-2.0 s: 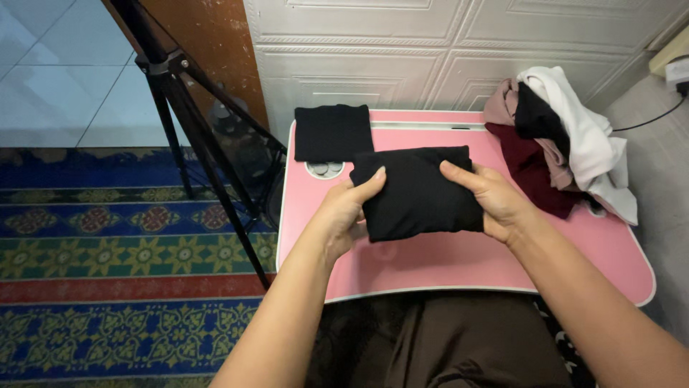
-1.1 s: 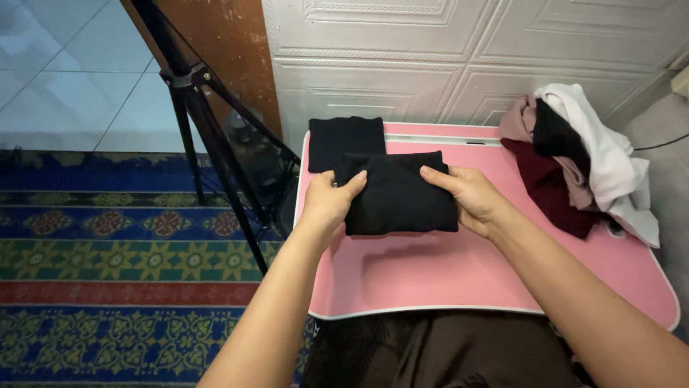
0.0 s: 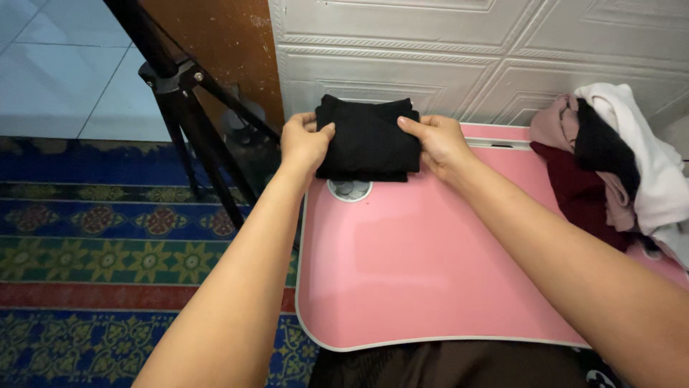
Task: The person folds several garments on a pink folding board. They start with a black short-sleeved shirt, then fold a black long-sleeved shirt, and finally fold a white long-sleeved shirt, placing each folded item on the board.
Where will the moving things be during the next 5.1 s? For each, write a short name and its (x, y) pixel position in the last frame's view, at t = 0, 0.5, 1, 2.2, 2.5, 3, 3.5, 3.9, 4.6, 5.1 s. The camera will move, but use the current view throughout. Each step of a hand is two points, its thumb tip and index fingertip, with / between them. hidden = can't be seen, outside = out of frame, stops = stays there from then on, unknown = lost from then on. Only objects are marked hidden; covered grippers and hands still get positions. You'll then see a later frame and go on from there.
folded black shirt: (367, 137) (360, 143) (361, 141) (352, 137) stops
white shirt: (649, 162) (649, 162) (649, 162) (649, 162) (660, 132) outside (575, 200) (497, 218) (436, 239) (429, 223)
left hand: (332, 127)/(314, 115) (328, 140)/(309, 125) (326, 143)/(305, 129) (569, 165)/(559, 143) (638, 172)/(629, 135) (659, 141)/(623, 149) (567, 130)/(599, 139) (443, 142)/(476, 173) (378, 188)/(368, 191) (368, 171)/(360, 185)
right hand: (403, 119)/(402, 126) (387, 133)/(406, 132) (391, 136)/(415, 128) (685, 169)/outside (666, 167)/outside outside (673, 176)/(630, 198) (564, 190)/(554, 182) (495, 228)/(508, 205) (555, 164)/(560, 162)

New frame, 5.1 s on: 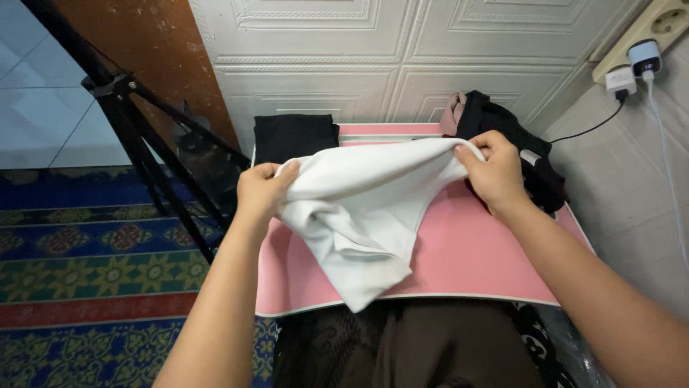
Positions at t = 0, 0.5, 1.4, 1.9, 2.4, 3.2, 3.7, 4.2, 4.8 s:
white shirt: (361, 210) (365, 214) (356, 204) (370, 210) (363, 196) (380, 212) (392, 246) (401, 243) (406, 234)
left hand: (296, 165)/(293, 178) (299, 168)/(292, 176) (275, 186)/(271, 189) (285, 258)/(262, 232) (271, 218)/(266, 199) (280, 200)/(282, 211) (318, 198)/(308, 211) (362, 166)/(358, 185) (352, 158)/(359, 171)
right hand: (457, 150)/(463, 149) (463, 138)/(469, 135) (452, 173)/(461, 151) (426, 211)/(451, 181) (449, 189)/(445, 161) (477, 198)/(475, 207) (460, 202)/(468, 205) (429, 199)/(431, 176) (449, 169)/(458, 163)

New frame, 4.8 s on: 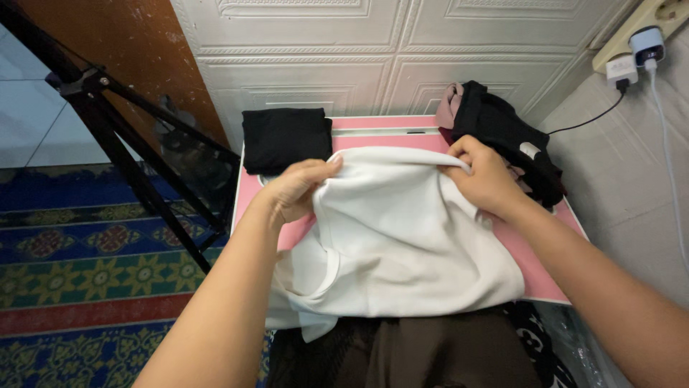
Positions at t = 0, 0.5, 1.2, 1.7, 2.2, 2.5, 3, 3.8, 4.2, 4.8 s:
white shirt: (398, 237) (388, 238) (380, 215) (371, 223) (374, 218) (344, 158) (338, 53) (379, 199) (380, 198) (386, 219)
left hand: (340, 160)/(348, 173) (324, 181)/(310, 176) (287, 118)/(278, 107) (305, 189)/(275, 187) (290, 148)/(289, 142) (271, 83)/(269, 73) outside (282, 227)/(280, 243) (282, 240)/(280, 213) (283, 182)/(271, 207)
right hand: (441, 168)/(450, 162) (445, 156)/(440, 156) (455, 145)/(455, 141) (422, 203)/(440, 162) (425, 179)/(430, 171) (439, 113)/(431, 107) (489, 48)/(463, 26) (472, 210)/(473, 204) (476, 234)/(483, 202) (462, 203)/(469, 195)

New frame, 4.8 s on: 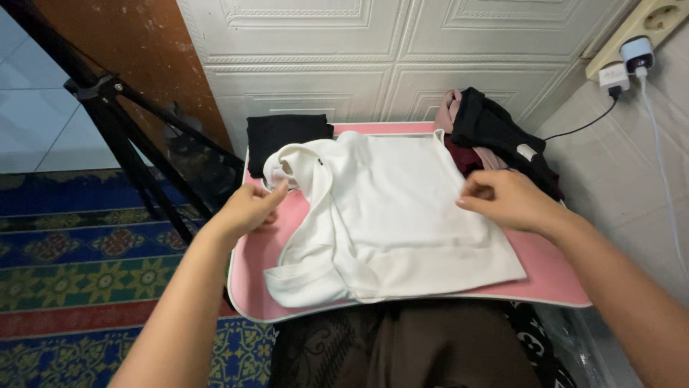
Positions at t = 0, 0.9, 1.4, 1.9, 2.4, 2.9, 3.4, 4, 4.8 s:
white shirt: (388, 221) (387, 212) (382, 210) (373, 206) (363, 198) (350, 218) (342, 227) (349, 228) (368, 217)
left hand: (288, 183)/(276, 208) (282, 128)/(277, 117) (273, 137)/(265, 117) (275, 151)/(237, 137) (274, 253)/(259, 252) (241, 261)/(247, 256) (248, 242)/(230, 257) (207, 250)/(212, 237) (352, 225)/(348, 194)
right hand: (461, 206)/(468, 199) (432, 144)/(432, 135) (432, 148)/(432, 137) (413, 159)/(411, 141) (307, 277)/(305, 249) (298, 342)/(297, 329) (357, 199)/(356, 195) (431, 165)/(434, 153) (474, 199)/(512, 138)

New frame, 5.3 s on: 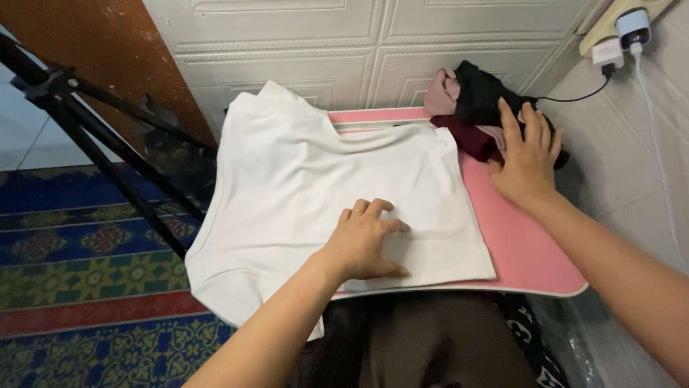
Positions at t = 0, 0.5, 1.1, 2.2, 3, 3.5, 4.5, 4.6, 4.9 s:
white shirt: (339, 199) (334, 201) (334, 202) (338, 210) (342, 214) (342, 215) (345, 215) (346, 214) (352, 217)
left hand: (400, 278)/(403, 232) (412, 295)/(408, 261) (424, 281)/(427, 270) (254, 232)/(226, 206) (247, 140)/(246, 137) (244, 128)/(251, 139) (261, 140)/(263, 143) (258, 139)/(259, 139) (253, 135)/(244, 137)
right hand: (489, 163)/(505, 102) (416, 142)/(405, 123) (398, 150)/(390, 127) (438, 197)/(436, 177) (323, 102)/(324, 110) (305, 100)/(303, 102) (399, 139)/(381, 119) (413, 135)/(394, 116) (411, 134)/(408, 127)

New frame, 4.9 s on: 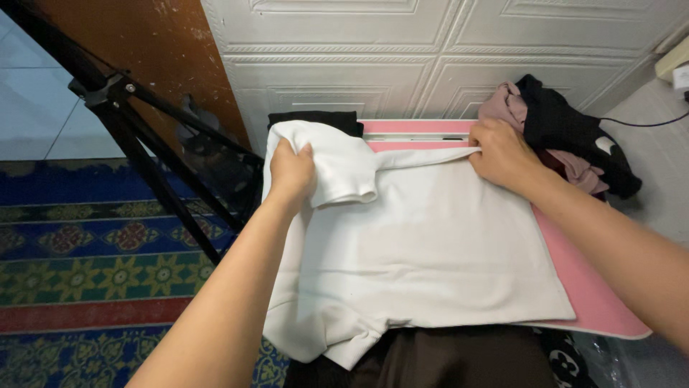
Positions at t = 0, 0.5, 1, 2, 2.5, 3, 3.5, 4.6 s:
white shirt: (407, 237) (409, 248) (412, 253) (394, 261) (396, 253) (397, 251) (393, 242) (383, 217)
left hand: (308, 144)/(297, 146) (307, 193)/(298, 189) (307, 203)/(307, 206) (311, 211)/(274, 196) (286, 175)/(268, 179) (282, 193)/(251, 188) (275, 280)/(239, 283) (253, 228)/(271, 237)
right hand: (477, 150)/(474, 143) (504, 200)/(502, 191) (515, 201)/(505, 190) (381, 251)/(380, 234) (394, 221)/(406, 174) (453, 216)/(463, 179) (498, 251)/(531, 232) (549, 219)/(538, 220)

